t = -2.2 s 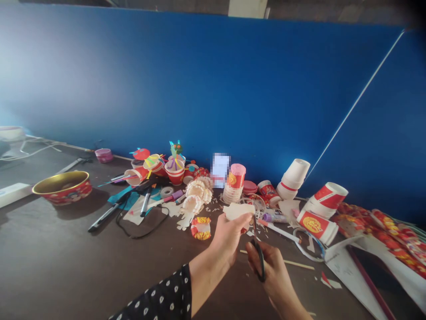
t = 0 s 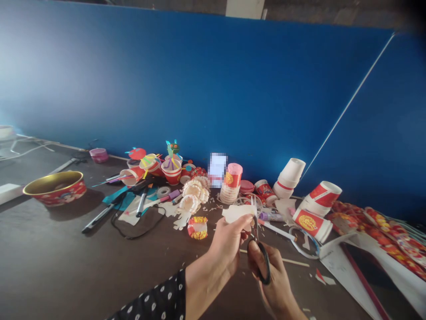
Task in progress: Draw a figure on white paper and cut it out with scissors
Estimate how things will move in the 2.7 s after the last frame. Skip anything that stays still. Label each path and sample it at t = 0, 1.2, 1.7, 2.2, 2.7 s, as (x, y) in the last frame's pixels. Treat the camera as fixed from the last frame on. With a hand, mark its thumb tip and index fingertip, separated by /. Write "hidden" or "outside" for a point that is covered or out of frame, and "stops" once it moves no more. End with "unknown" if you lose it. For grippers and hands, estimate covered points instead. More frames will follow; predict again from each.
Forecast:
white paper cutout: (238, 212) (238, 209) (240, 208) (241, 204) (241, 200)
left hand: (254, 214)/(247, 221) (251, 215)/(247, 219) (251, 213)/(248, 218) (249, 207)/(246, 220) (247, 204)/(245, 217)

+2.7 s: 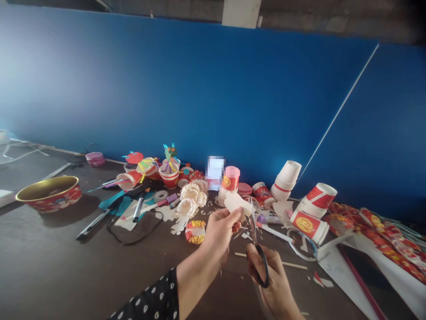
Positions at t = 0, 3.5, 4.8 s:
black-handled scissors: (256, 244) (241, 256) (242, 254)
left hand: (244, 207)/(242, 220) (233, 199)/(235, 204) (233, 199)/(232, 203)
right hand: (249, 248)/(254, 270) (233, 264)/(239, 282) (235, 260)/(251, 282)

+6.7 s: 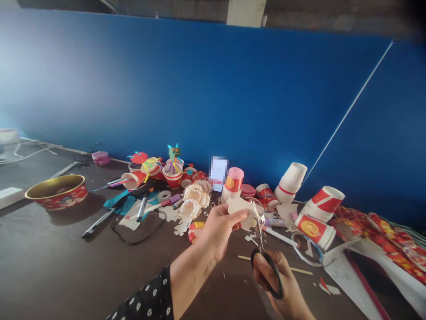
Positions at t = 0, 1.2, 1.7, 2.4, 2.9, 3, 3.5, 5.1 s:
white paper cutout: (244, 210) (248, 216) (247, 215) (250, 220) (248, 218) (248, 217) (247, 212) (238, 205)
left hand: (250, 210)/(249, 209) (254, 216)/(252, 217) (253, 215)/(250, 217) (258, 222)/(254, 219) (258, 220)/(254, 219) (258, 219)/(256, 219) (254, 216)/(256, 216) (241, 212)/(243, 208)

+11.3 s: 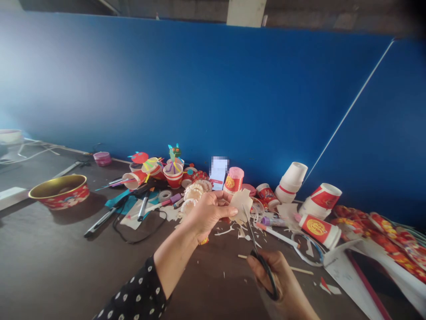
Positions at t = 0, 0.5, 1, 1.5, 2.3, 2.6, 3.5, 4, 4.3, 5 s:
white paper cutout: (242, 205) (240, 206) (244, 211) (247, 212) (250, 214) (251, 214) (250, 221) stops
left hand: (239, 211)/(233, 205) (240, 206)/(236, 201) (246, 212)/(236, 210) (247, 212)/(236, 213) (252, 212)/(237, 215) (253, 212)/(239, 216) (249, 211)/(238, 213) (249, 211)/(237, 212) (250, 211)/(237, 212) (245, 207)/(238, 211)

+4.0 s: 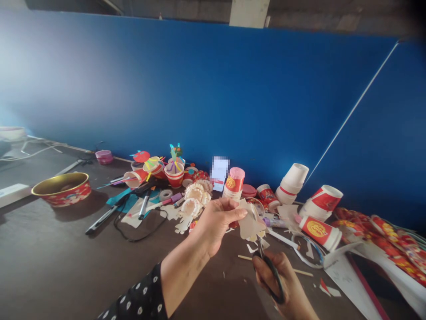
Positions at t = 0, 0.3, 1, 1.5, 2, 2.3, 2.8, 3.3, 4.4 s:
white paper cutout: (251, 221) (253, 222) (252, 224) (254, 225) (260, 221) (258, 223) (259, 217) (258, 211) (254, 212)
left hand: (250, 211)/(238, 212) (250, 211)/(238, 212) (245, 207)/(239, 211) (246, 209)/(238, 210) (252, 215)/(245, 216) (251, 214)/(246, 216) (255, 214)/(249, 217) (259, 217)/(253, 224) (252, 210)/(246, 217)

